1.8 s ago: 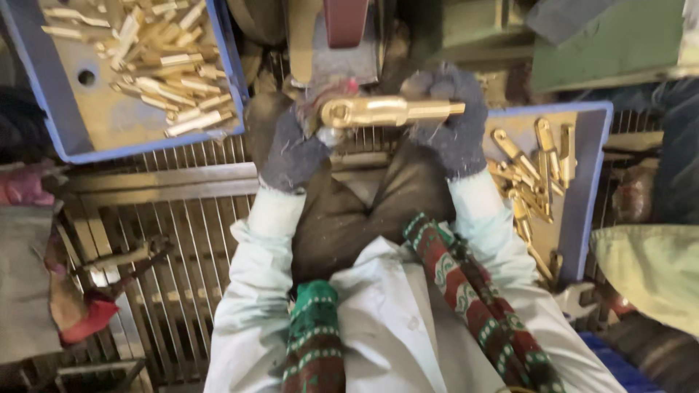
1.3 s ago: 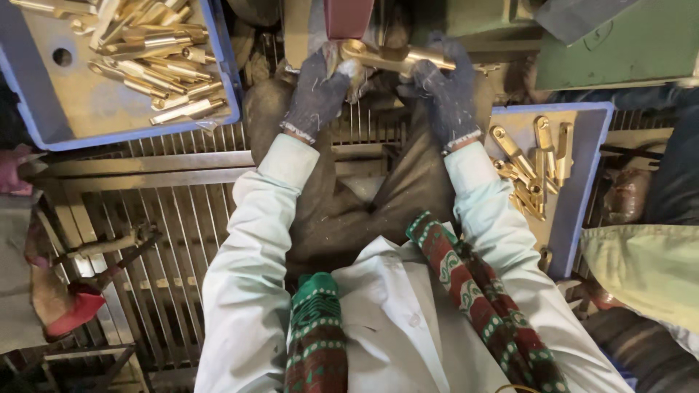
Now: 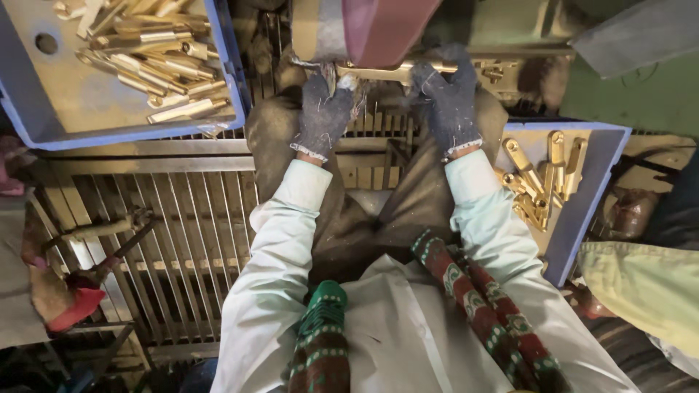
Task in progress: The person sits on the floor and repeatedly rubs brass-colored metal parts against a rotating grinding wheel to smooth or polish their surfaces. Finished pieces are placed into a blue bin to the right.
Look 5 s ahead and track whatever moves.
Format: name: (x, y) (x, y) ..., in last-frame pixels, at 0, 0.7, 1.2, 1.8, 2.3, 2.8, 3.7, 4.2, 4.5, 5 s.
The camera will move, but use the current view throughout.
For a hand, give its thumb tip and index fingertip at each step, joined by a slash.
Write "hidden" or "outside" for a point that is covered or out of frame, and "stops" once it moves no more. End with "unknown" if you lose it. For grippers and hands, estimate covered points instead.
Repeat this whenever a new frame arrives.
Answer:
brass handle with eye hole: (391, 72) (368, 79) (403, 158) (395, 70) (395, 89) (364, 100) (366, 97) (373, 164) (371, 159) (361, 120)
worn reddish-brown rag pad: (336, 81) (325, 90) (336, 139) (334, 87) (326, 94) (349, 91) (343, 78) (360, 164) (370, 145) (354, 93)
left hand: (351, 76)/(344, 68) (337, 83)/(333, 84) (350, 173)/(340, 137) (342, 88)/(349, 78) (349, 100)/(340, 73) (358, 98)/(367, 78) (355, 88)/(356, 82) (384, 203)/(380, 145) (370, 190)/(377, 140) (355, 86)/(369, 82)
right hand: (421, 67)/(433, 51) (395, 75)/(408, 64) (439, 166)/(462, 143) (417, 93)/(435, 79) (421, 111)/(434, 94) (354, 170)/(358, 121) (373, 104)/(360, 99) (368, 220)/(375, 185) (362, 227)/(356, 178) (340, 164)/(348, 146)

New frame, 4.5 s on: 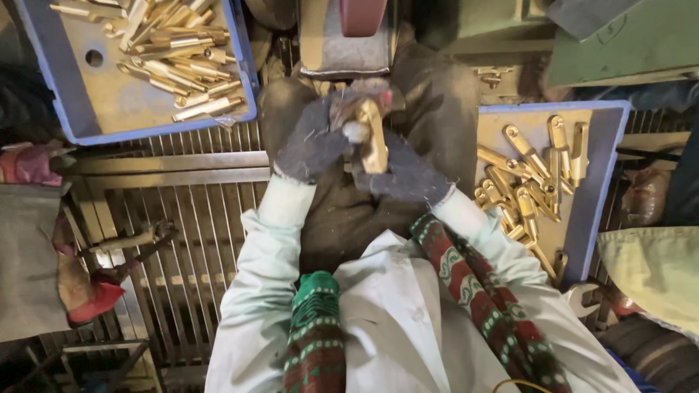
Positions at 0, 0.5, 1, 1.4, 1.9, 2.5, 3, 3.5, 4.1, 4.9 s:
brass handle with eye hole: (372, 136) (364, 111) (368, 92) (357, 131) (281, 96) (181, 50) stops
brass handle with eye hole: hidden hidden hidden hidden hidden hidden hidden (498, 172) (408, 112) (376, 52)
worn reddish-brown rag pad: (363, 98) (354, 77) (345, 89) (338, 99) (188, 71) (272, 72) (319, 78) (338, 93) (359, 95) (326, 65)
left hand: (363, 135)/(370, 100) (354, 70)/(367, 69) (357, 68)/(366, 65) (340, 103)/(342, 82) (187, 56)/(190, 54) (277, 79)/(271, 71) (332, 84)/(314, 64) (341, 99)/(334, 87) (366, 120)/(365, 83) (344, 58)/(342, 57)
right hand: (362, 183)/(356, 142) (342, 136)/(350, 121) (356, 73)/(351, 79) (357, 177)/(352, 138) (477, 187)/(493, 177) (483, 224)/(489, 206) (469, 205)/(472, 200) (495, 188)/(487, 179) (430, 136)/(444, 95) (403, 37)/(407, 28)

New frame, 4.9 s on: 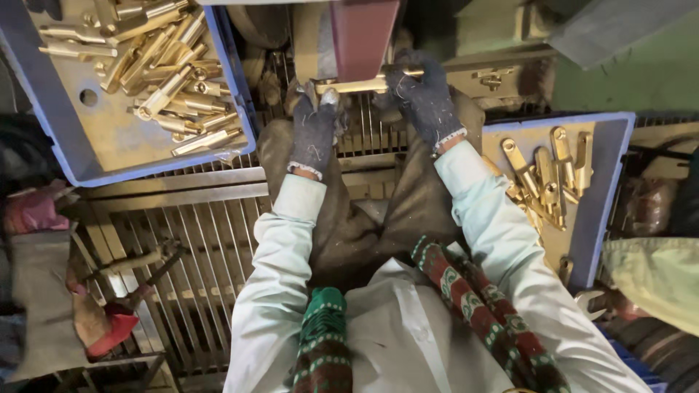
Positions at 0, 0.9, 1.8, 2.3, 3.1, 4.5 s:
brass handle with eye hole: (366, 84) (366, 132) (344, 68) (341, 79) (365, 82) (405, 95)
worn reddish-brown rag pad: (315, 98) (309, 133) (309, 44) (295, 54) (314, 98) (351, 103)
left hand: (333, 92)/(331, 87) (330, 158)/(320, 112) (320, 44)/(310, 41) (312, 63)/(292, 41) (323, 100)/(316, 89) (358, 105)/(361, 84)
right hand: (394, 72)/(398, 59) (390, 148)/(403, 110) (358, 96)/(357, 102) (360, 116)/(362, 98) (391, 78)/(400, 65) (430, 103)/(444, 73)

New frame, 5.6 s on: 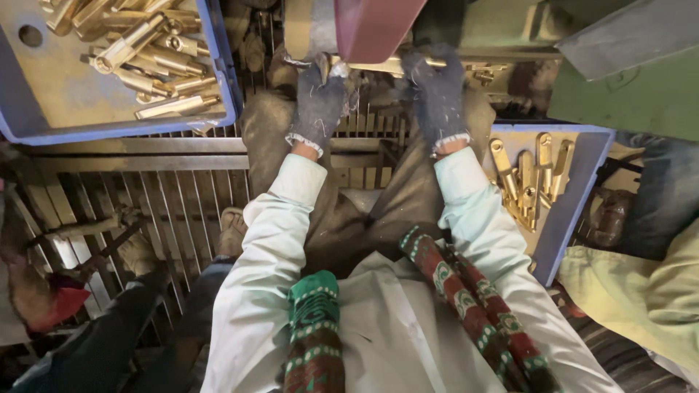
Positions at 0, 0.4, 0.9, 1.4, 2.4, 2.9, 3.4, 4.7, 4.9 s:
brass handle with eye hole: (384, 66) (372, 67) (369, 77) (390, 164) (364, 114) (368, 101) (383, 175) (372, 109) (355, 154)
worn reddish-brown rag pad: (330, 72) (325, 73) (324, 83) (344, 131) (347, 83) (349, 73) (367, 149) (355, 84) (336, 120)
left hand: (343, 69)/(342, 65) (338, 66)/(337, 66) (331, 75)/(333, 73) (346, 156)/(338, 111) (352, 82)/(365, 82) (356, 69)/(365, 68) (377, 181)/(390, 133) (362, 84)/(372, 76) (337, 137)/(347, 114)
right hand: (415, 62)/(428, 46) (402, 56)/(413, 46) (394, 64)/(412, 47) (406, 194)/(431, 170) (357, 150)/(353, 126) (364, 129)/(354, 111) (382, 203)/(372, 177) (364, 140)/(358, 134) (344, 198)/(349, 161)

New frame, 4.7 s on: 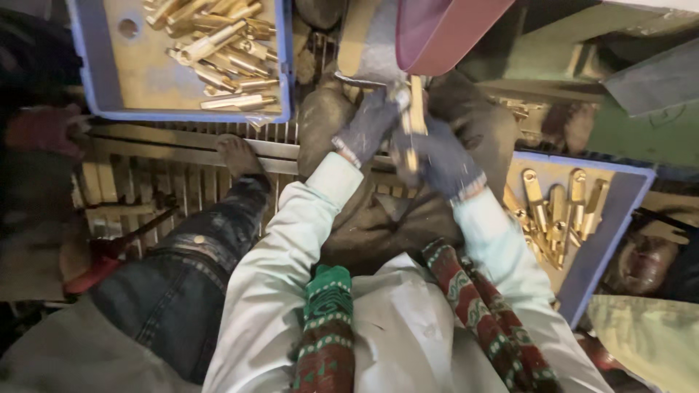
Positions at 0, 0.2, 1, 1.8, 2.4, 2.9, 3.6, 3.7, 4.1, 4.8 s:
brass handle with eye hole: (414, 118) (393, 157) hidden hidden hidden hidden hidden hidden hidden hidden
brass handle with eye hole: hidden hidden hidden (516, 299) (516, 299) (516, 299) (516, 299) (514, 297) (507, 293) (498, 286)
worn reddish-brown rag pad: (400, 95) (380, 124) (389, 134) (409, 178) (403, 187) (409, 172) (404, 165) (407, 168) (411, 167) (417, 169)
left hand: (406, 95)/(417, 89) (380, 139)/(391, 120) (389, 128)/(398, 125) (414, 178)/(416, 173) (405, 192)/(411, 186) (416, 170)/(412, 166) (408, 172)/(401, 164) (414, 175)/(410, 166) (414, 175)/(411, 166) (418, 178)/(416, 170)
right hand: (404, 145)/(398, 140) (378, 199)/(386, 164) (513, 232)/(526, 230) (466, 261)/(482, 255) (440, 305)/(440, 274) (403, 268)/(404, 264) (507, 275)/(512, 284) (499, 272)/(510, 282) (501, 250)/(527, 246) (484, 262)/(505, 267)

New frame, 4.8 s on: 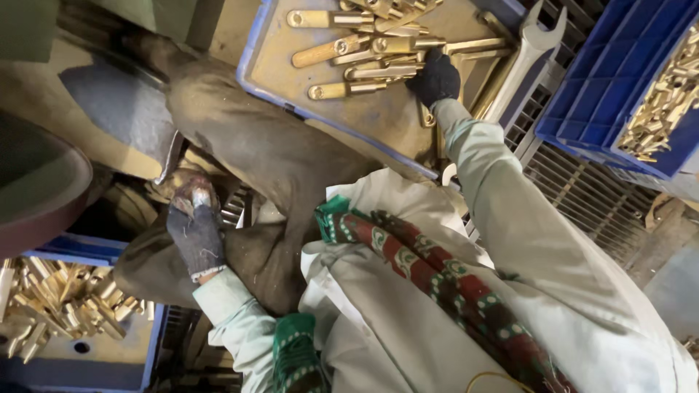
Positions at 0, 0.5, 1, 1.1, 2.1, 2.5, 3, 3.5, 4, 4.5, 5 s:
brass handle with eye hole: (345, 90) (345, 90) (345, 90) (345, 90) hidden hidden hidden (273, 156) (221, 229) (184, 263) (128, 200)
brass handle with eye hole: (429, 96) (462, 102) hidden hidden hidden hidden hidden hidden hidden hidden hidden
worn reddish-brown rag pad: (191, 189) (197, 194) (200, 201) (202, 202) (183, 258) (190, 242) (184, 215) (173, 210) (188, 237) (169, 247) (137, 204)
left hand: (200, 195)/(197, 185) (204, 194)/(201, 182) (209, 198)/(205, 188) (212, 196)/(209, 188) (187, 245)/(173, 245) (201, 240)/(185, 227) (194, 212)/(172, 213) (174, 212)/(168, 199) (197, 248)/(180, 209) (206, 267)/(175, 234) (148, 208)/(132, 188)
right hand: (408, 83)/(429, 59) (459, 90)/(473, 91) (406, 106)/(435, 41) (406, 111)/(429, 47) (327, 90)/(326, 68) (292, 145)/(283, 118) (261, 201)/(241, 170) (293, 216)/(269, 185) (269, 199)/(233, 169) (232, 217)/(198, 185) (158, 146)/(137, 118)

